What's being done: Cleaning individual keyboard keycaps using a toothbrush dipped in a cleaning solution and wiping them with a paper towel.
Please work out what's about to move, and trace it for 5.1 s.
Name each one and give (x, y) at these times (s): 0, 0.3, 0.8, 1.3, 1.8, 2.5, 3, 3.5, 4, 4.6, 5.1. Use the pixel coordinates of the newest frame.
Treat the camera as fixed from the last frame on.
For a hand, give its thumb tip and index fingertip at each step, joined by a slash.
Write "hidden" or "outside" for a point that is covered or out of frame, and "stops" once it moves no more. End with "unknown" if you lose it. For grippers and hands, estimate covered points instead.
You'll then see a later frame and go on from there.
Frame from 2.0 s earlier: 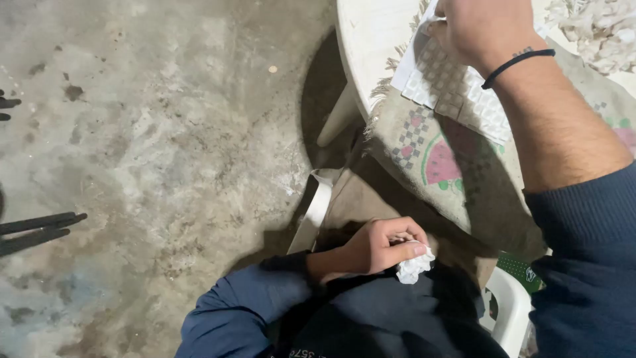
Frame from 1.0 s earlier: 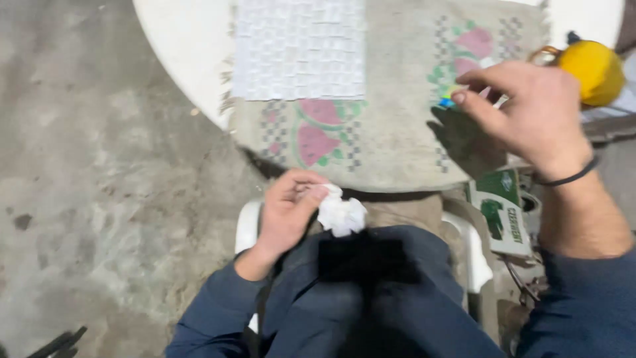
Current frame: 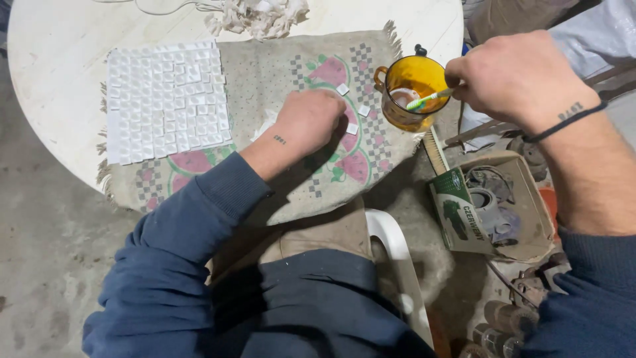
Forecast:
green and white toothbrush: (445, 93) (443, 81) (447, 80) (367, 152) (367, 157) (360, 157) (359, 157) (358, 159) (367, 157) (358, 165) (358, 165)
white keycap: (332, 122) (331, 121) (330, 119) (326, 122) (318, 125) (320, 134) (321, 141) (319, 139) (323, 138) (316, 150) (318, 149)
left hand: (332, 121)/(333, 118) (333, 121)/(329, 119) (324, 126)/(335, 112) (324, 128)/(331, 112) (316, 137)/(321, 120) (322, 147)/(323, 131) (313, 142)/(319, 129) (316, 146)/(320, 131) (313, 147)/(319, 127) (317, 160)/(316, 140) (314, 155)/(309, 138)
right hand: (462, 90)/(460, 79) (455, 80)/(452, 75) (456, 96)/(456, 76) (370, 163)/(374, 147) (368, 166)/(372, 151) (358, 168)/(364, 154) (358, 169)/(363, 154) (354, 172)/(360, 157) (364, 168)/(372, 156) (359, 173)/(364, 161) (359, 173)/(364, 160)

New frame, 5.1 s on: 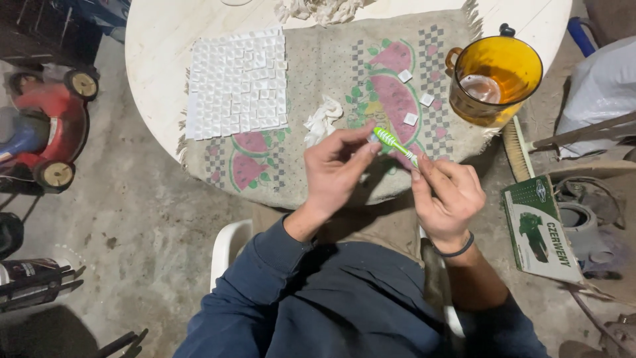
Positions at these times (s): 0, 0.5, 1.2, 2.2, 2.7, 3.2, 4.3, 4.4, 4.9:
green and white toothbrush: (413, 160) (406, 163) (408, 164) (420, 164) (409, 170) (432, 170) (400, 136) (388, 132) (382, 139)
crumpled white paper towel: (323, 119) (323, 119) (323, 119) (323, 119) (323, 119) (323, 119) (323, 119) (323, 119) (319, 135)
white keycap: (373, 139) (371, 137) (368, 134) (362, 134) (369, 146) (376, 159) hidden hidden hidden
left hand: (369, 145)/(366, 127) (363, 140)/(369, 125) (365, 142)/(368, 123) (366, 144)/(374, 129) (368, 167)/(371, 153) (375, 166)/(376, 157) (325, 143)/(321, 139) (328, 144)/(324, 140) (318, 135)/(316, 122)
right hand: (415, 169)/(422, 155) (410, 172)/(417, 158) (412, 173)/(417, 159) (423, 173)/(430, 159) (424, 179)/(425, 165) (440, 178)/(443, 166) (405, 139)/(411, 128) (390, 136)/(393, 124) (333, 147)/(329, 135)

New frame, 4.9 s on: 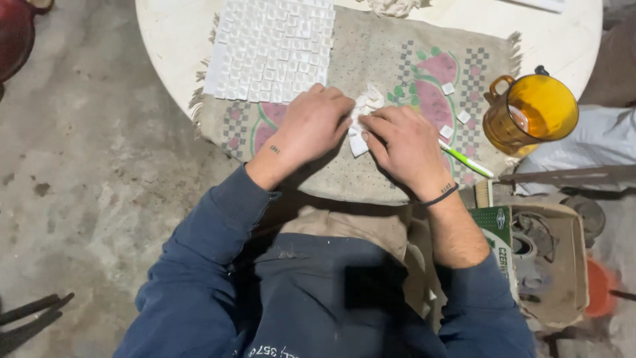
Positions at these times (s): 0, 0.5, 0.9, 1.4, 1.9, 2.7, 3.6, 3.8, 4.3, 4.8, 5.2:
crumpled white paper towel: (363, 119) (359, 123) (370, 146) (362, 168) (368, 170) (359, 161) (359, 153) (364, 149) (363, 144) stops
left hand: (348, 118)/(349, 104) (362, 137)/(359, 118) (368, 156)/(371, 142) (366, 158)/(379, 152) (377, 175)/(386, 157) (363, 171)/(370, 154) (359, 158)/(362, 145) (359, 155)/(364, 140) (343, 134)/(351, 131) (346, 141)/(348, 137) (346, 141)/(347, 138)
right hand: (365, 135)/(363, 121) (378, 142)/(376, 126) (388, 158)/(396, 146) (378, 176)/(387, 166) (387, 171)/(391, 164) (370, 164)/(381, 158) (368, 167)/(370, 153) (376, 160)/(378, 147) (390, 148)/(393, 135) (366, 160)/(371, 150) (360, 161)/(372, 145)

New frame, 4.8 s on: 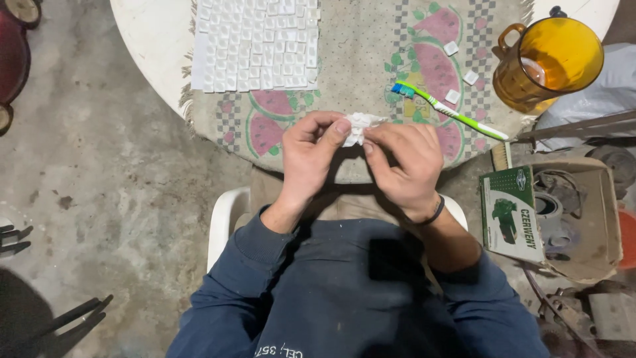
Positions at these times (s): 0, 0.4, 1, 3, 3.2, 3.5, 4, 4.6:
green and white toothbrush: (448, 111) (448, 111) (448, 111) (448, 111) (448, 111) (448, 111) (424, 118) (557, 70)
crumpled white paper towel: (361, 127) (360, 125) (315, 172) (299, 225) (298, 227) (300, 217) (395, 100) (402, 102)
white keycap: (358, 134) (362, 134) (377, 132) hidden hidden hidden hidden hidden
white keycap: (451, 48) (451, 48) (451, 48) (451, 48) (451, 48) (451, 48) (451, 48) (438, 51)
left hand: (342, 125)/(344, 120) (342, 125)/(343, 121) (283, 167)/(285, 165) (300, 217)/(305, 217) (298, 218)/(302, 219) (298, 210)/(300, 207) (380, 82)/(374, 71) (444, 52)/(447, 48)
right hand: (365, 143)/(369, 132) (359, 144)/(371, 126) (378, 144)/(384, 126) unknown

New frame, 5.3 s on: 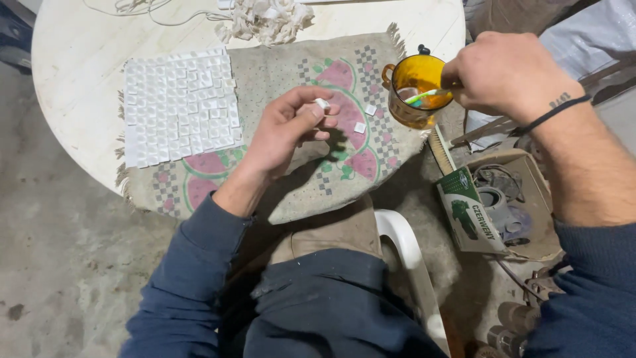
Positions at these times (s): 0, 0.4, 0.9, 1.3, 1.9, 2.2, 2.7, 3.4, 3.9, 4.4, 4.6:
green and white toothbrush: (444, 92) (445, 82) (364, 165) (370, 176) (362, 176) (358, 180) (362, 187) (366, 192) (361, 194) stops
white keycap: (321, 104) (295, 113) (322, 157) (326, 165) (322, 171) (319, 176) (323, 184) (315, 186) (316, 185) (314, 189) (313, 191)
left hand: (322, 115)/(332, 100) (294, 117)/(296, 100) (325, 162)/(321, 136) (328, 173)/(328, 151) (325, 178)/(323, 156) (322, 181)/(319, 158) (327, 189)/(321, 170) (319, 195)/(313, 177) (322, 195)/(314, 178) (324, 200)/(317, 185) (320, 197)/(314, 184)
right hand: (469, 89)/(455, 82) (459, 102)/(454, 87) (375, 175)/(375, 163) (373, 182)/(376, 173) (366, 181)/(372, 173) (361, 185)/(366, 178) (363, 190)/(369, 183) (365, 194)/(372, 189) (363, 196)/(369, 189) stops

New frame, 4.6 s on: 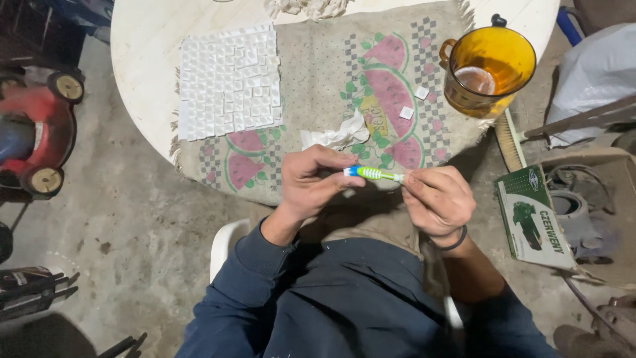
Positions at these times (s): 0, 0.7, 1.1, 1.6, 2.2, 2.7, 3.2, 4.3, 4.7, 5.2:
green and white toothbrush: (401, 178) (407, 181) (402, 184) (407, 178) (415, 174) (387, 178) (400, 174) (385, 173) stops
white keycap: (349, 172) (353, 171) (356, 171) (353, 172) (353, 166) (349, 157) (338, 153) (339, 156) (340, 162) hidden
left hand: (355, 179)/(351, 164) (353, 182)/(366, 166) (350, 180)/(355, 165) (357, 183)/(355, 170) (353, 176)/(356, 161) (345, 165)/(357, 146) (336, 162)/(344, 143) (336, 162)/(342, 141) (339, 168)/(349, 149) (336, 167)/(343, 153)
right hand: (402, 183)/(408, 177) (413, 188)/(414, 184) (412, 192)/(409, 185) (407, 183)/(412, 177) (416, 176)/(423, 170) (392, 185)/(396, 176) (399, 184)/(403, 172) (386, 184)/(389, 172) stops

